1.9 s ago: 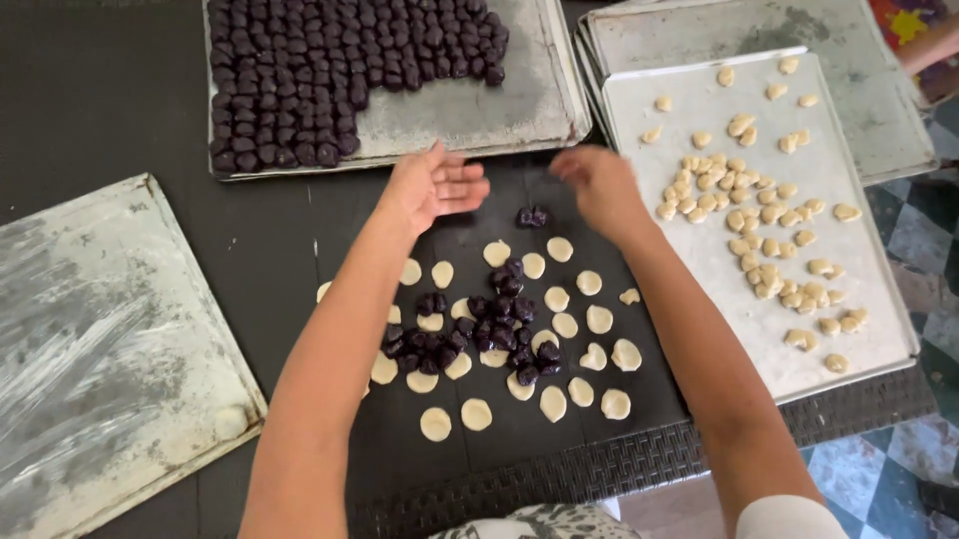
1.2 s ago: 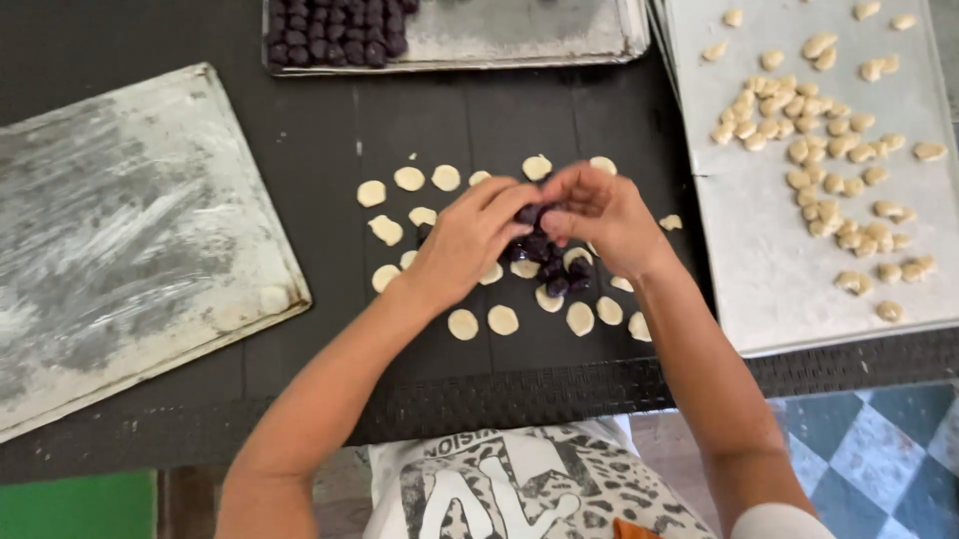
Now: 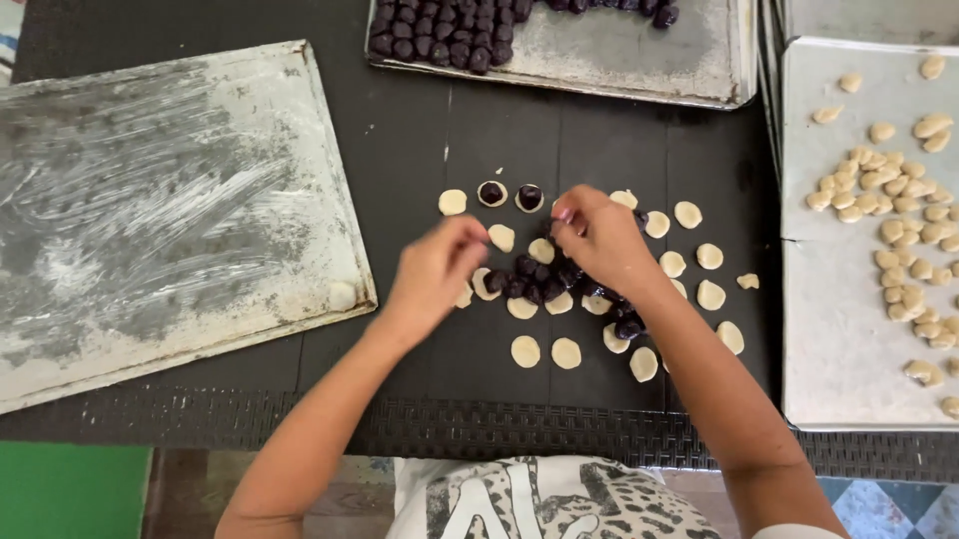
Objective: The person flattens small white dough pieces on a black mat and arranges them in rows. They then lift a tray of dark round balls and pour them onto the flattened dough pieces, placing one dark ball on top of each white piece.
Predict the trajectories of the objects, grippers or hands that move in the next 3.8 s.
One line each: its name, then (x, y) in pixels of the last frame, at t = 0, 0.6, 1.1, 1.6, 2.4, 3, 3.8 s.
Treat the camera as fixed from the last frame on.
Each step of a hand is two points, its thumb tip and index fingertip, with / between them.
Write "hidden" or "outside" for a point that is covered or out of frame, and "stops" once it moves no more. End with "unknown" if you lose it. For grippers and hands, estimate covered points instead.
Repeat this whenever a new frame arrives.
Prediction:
dark purple ball: hidden hidden hidden (495, 236) (468, 222) (445, 209) (445, 209)
dark purple ball: hidden (474, 277) (467, 242) hidden hidden (464, 241) (464, 241)
left hand: (484, 248)/(485, 235) (475, 284)/(475, 264) (475, 244)/(466, 235) (500, 249)/(495, 230) (504, 226)/(496, 218) (483, 279)/(465, 257) (521, 297)/(511, 277)
right hand: (554, 231)/(557, 216) (506, 237)/(495, 226) (496, 248)/(494, 229) (505, 253)/(505, 206) (498, 248)/(508, 235) (549, 277)/(547, 270) (527, 313)/(522, 309)

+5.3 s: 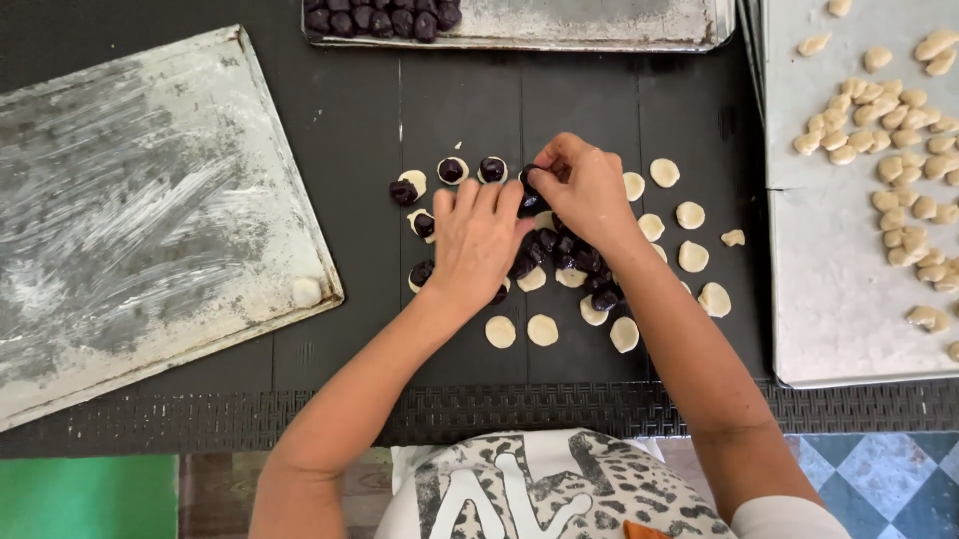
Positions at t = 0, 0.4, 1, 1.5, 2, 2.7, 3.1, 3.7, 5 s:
dark purple ball: (529, 202) (530, 203) (500, 217) stops
dark purple ball: hidden hidden hidden (494, 319) (499, 341) stops
dark purple ball: hidden hidden hidden (549, 276) (540, 338) stops
dark purple ball: hidden hidden hidden hidden hidden hidden hidden (575, 178) (598, 161)
dark purple ball: hidden hidden hidden hidden hidden hidden hidden (618, 163) (661, 169)
left hand: (529, 223)/(515, 190) (528, 216)/(520, 195) (528, 273)/(516, 251) (511, 329)/(508, 317) (539, 266)/(539, 242) (538, 227)/(544, 218) (553, 243)/(552, 228) (571, 190)/(574, 172) (612, 205)/(598, 200)
right hand: (535, 177)/(540, 168) (533, 175)/(535, 166) (545, 263)/(539, 250) (556, 291)/(553, 276) (566, 282)/(574, 275) (560, 275)/(564, 282) (628, 236)/(626, 220) (625, 167)/(624, 151) (637, 206)/(641, 195)

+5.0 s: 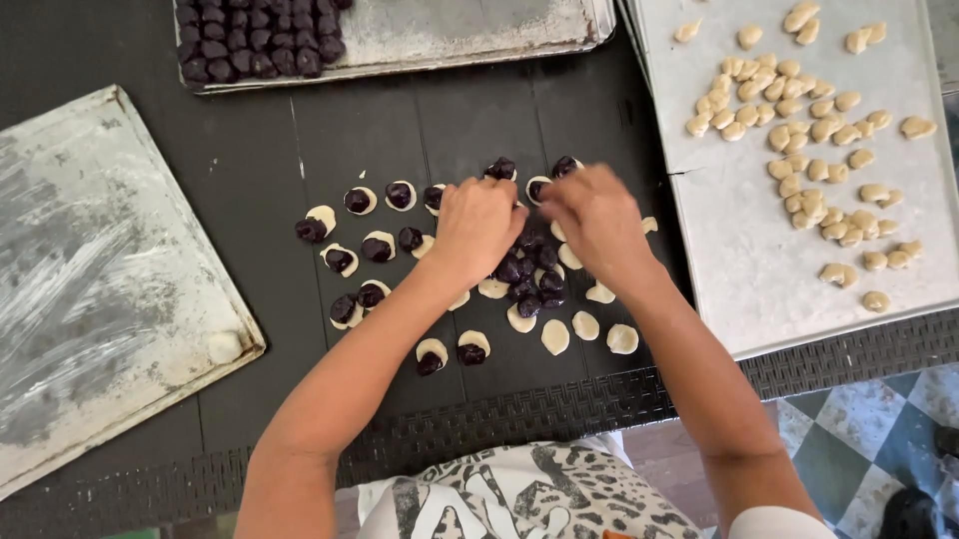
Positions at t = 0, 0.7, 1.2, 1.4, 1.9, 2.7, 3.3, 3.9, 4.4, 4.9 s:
left hand: (524, 210)/(510, 207) (500, 230)/(503, 223) (508, 249)/(503, 237) (518, 215)/(522, 204) (510, 241)/(507, 229) (582, 252)/(583, 243) (523, 272)/(517, 266) (554, 312)/(559, 299) (569, 302)/(559, 298) (554, 341)/(560, 324)
right hand: (543, 209)/(546, 198) (577, 232)/(579, 215) (537, 264)/(531, 237) (537, 255)/(532, 240) (614, 203)/(622, 189) (623, 247)/(637, 227) (547, 294)/(549, 275) (595, 305)/(600, 278) (573, 334)/(583, 323) (592, 298)/(581, 289)

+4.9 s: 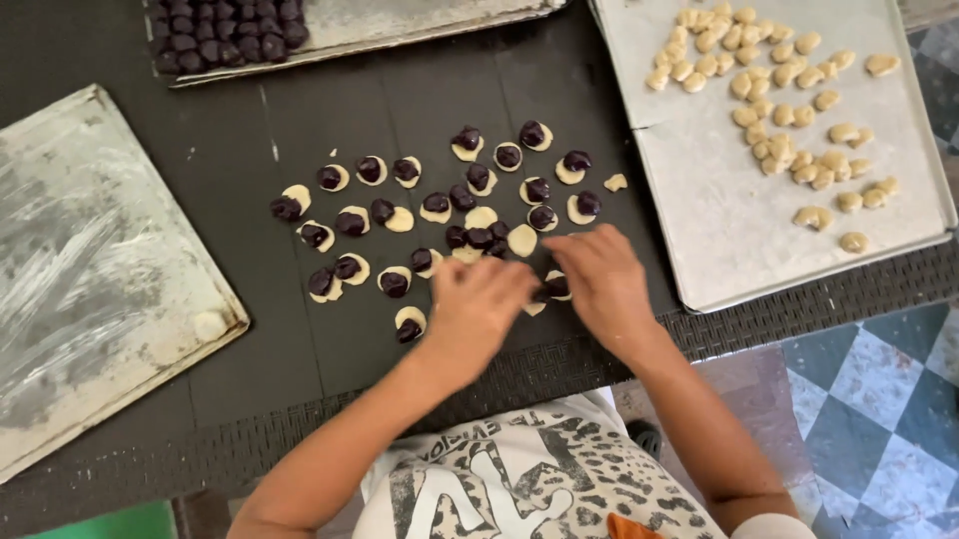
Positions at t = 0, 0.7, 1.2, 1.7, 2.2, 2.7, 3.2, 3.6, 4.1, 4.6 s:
dark purple ball: (462, 198) (462, 198) (462, 198) (462, 198) (462, 198) (533, 216) (610, 236) (608, 245) stops
dark purple ball: hidden hidden (439, 253) (411, 264) (402, 255) (406, 265) (470, 275) (515, 282) (565, 290) (568, 301)
left hand: (523, 295)/(530, 280) (479, 240)/(477, 224) (446, 257)/(446, 245) (424, 263)/(425, 253) (416, 255)/(414, 245) (413, 264)/(413, 257) (525, 265)/(534, 257) (619, 296)/(621, 297) (538, 294)/(535, 295) (412, 333)/(410, 320)
right hand: (557, 251)/(545, 242) (526, 252)/(526, 238) (495, 295)/(505, 285) (484, 242)/(492, 229) (452, 244)/(454, 230) (457, 217)/(444, 191) (604, 241)/(610, 223) (619, 233)/(614, 222) (559, 288)/(561, 276) (547, 295)/(555, 292)

